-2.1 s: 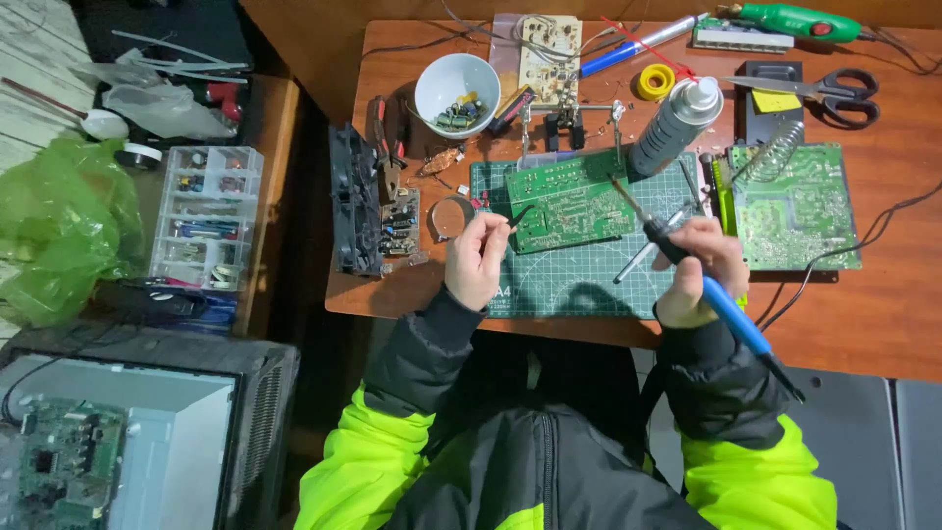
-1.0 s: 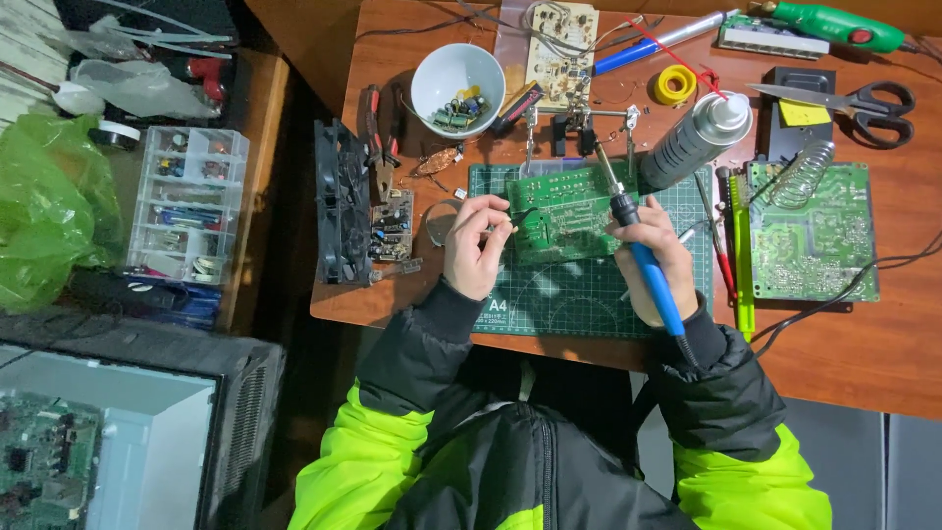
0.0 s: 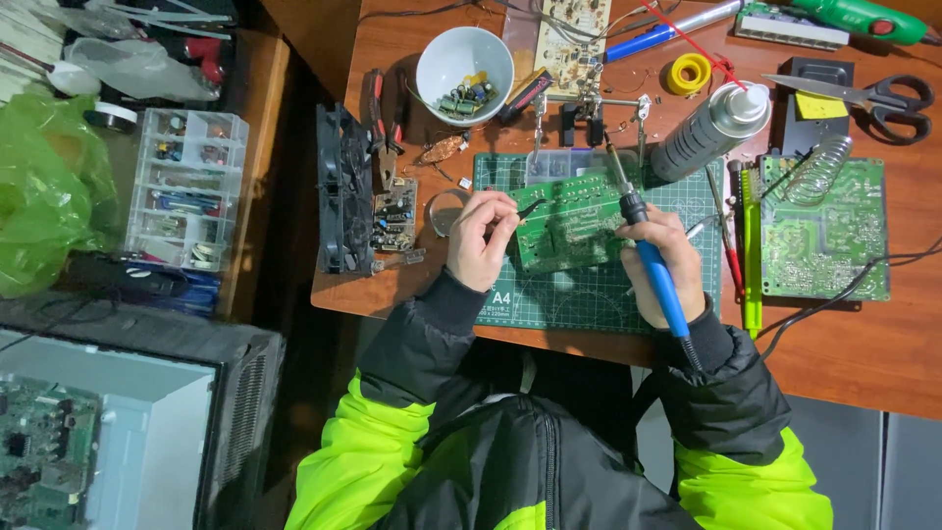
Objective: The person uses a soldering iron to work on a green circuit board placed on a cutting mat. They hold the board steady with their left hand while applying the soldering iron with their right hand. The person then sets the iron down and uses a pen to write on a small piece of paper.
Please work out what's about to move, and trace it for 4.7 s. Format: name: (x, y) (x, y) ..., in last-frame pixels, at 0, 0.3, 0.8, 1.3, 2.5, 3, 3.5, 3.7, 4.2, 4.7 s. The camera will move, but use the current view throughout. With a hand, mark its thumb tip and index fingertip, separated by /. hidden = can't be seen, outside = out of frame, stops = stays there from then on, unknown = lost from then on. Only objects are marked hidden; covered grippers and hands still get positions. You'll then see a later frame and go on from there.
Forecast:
blue soldering iron: (651, 255) (648, 265) (654, 265) (683, 283) (722, 309) (708, 307) (676, 310) (676, 308) (683, 293) (682, 297)
right hand: (629, 246)/(626, 234) (622, 258)/(621, 243) (628, 263)/(630, 243) (663, 279)/(650, 232) (691, 261)/(679, 272) (670, 256)/(671, 271) (618, 269)/(625, 277) (621, 264)/(626, 278) (620, 271)/(635, 260) (627, 263)/(635, 269)

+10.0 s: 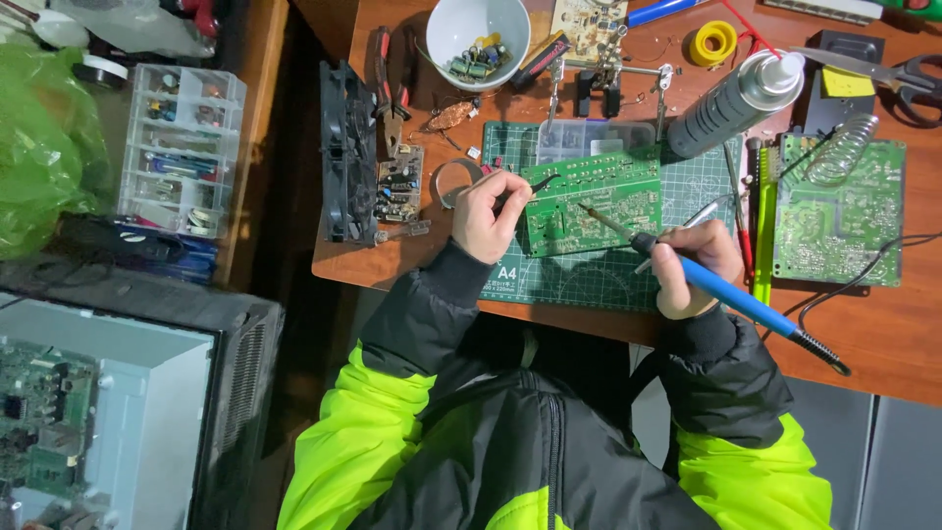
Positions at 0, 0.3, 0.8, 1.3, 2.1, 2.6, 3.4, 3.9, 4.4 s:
blue soldering iron: (702, 281) (715, 279) (708, 241) (688, 250) (679, 251) stops
black curved tweezers: (534, 188) (523, 193) (519, 181) stops
left hand: (526, 186)/(531, 197) (512, 191)/(516, 204) (510, 180)/(511, 189) (513, 174)/(514, 186) stops
right hand: (663, 238)/(664, 242) (705, 246)/(675, 238) (676, 187)/(681, 200) (652, 200)/(647, 215) (644, 200)/(639, 218) (645, 199)/(639, 213) (648, 200)/(639, 213) (641, 198)/(634, 209) (641, 196)/(632, 208)

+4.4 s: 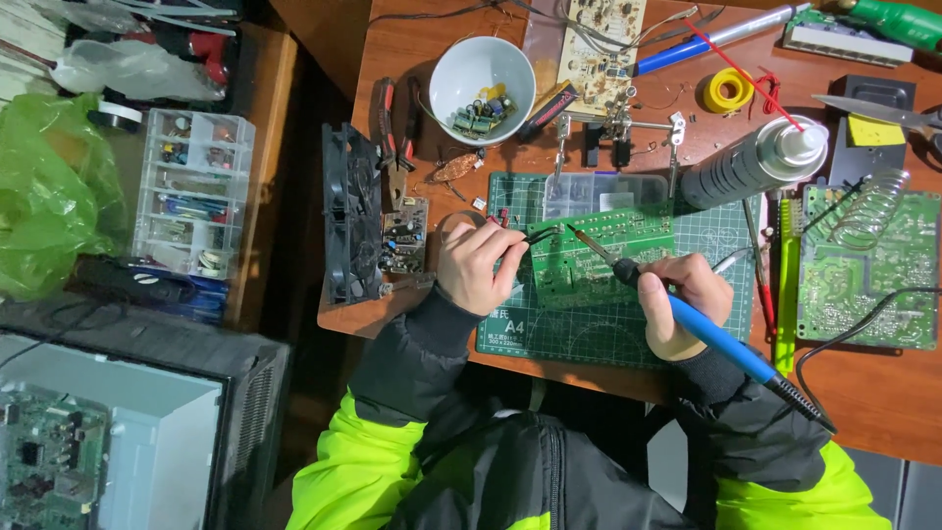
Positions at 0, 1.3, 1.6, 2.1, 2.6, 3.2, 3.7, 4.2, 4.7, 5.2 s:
left hand: (523, 244)/(523, 243) (524, 248)/(523, 251) (527, 252)/(520, 258) (525, 257)/(516, 266) (529, 256)/(517, 266) (525, 251)/(518, 258) (526, 249)/(525, 245) stops
right hand: (652, 265)/(643, 273) (643, 266)/(635, 270) (637, 270)/(630, 274) (640, 275)/(633, 281) (640, 276)/(635, 284) (644, 275)/(637, 281) (645, 274)/(637, 280) (648, 274)/(640, 280) (644, 275)/(637, 284) (635, 275)/(628, 282)

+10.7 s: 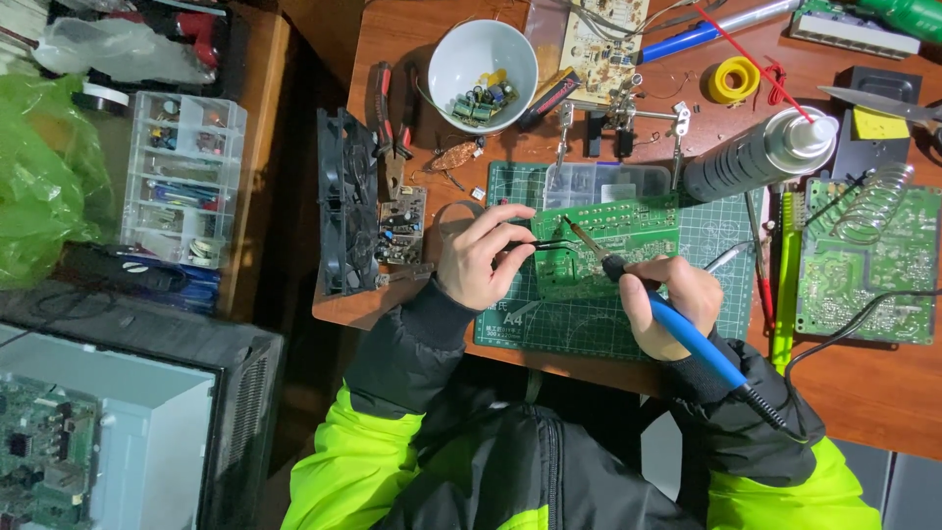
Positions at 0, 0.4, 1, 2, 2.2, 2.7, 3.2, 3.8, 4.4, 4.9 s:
blue soldering iron: (667, 318) (676, 319) (684, 317) (699, 300) (693, 307) (681, 310) (672, 317) (665, 323) (668, 322) (683, 319)
right hand: (631, 269)/(625, 271) (643, 270)/(634, 274) (650, 262)/(642, 262) (658, 258)/(651, 256) (650, 258)/(655, 258) (637, 259)/(640, 264) (629, 267)/(632, 272) (622, 276)/(624, 278) (627, 272)/(624, 278) (641, 264)/(639, 270)

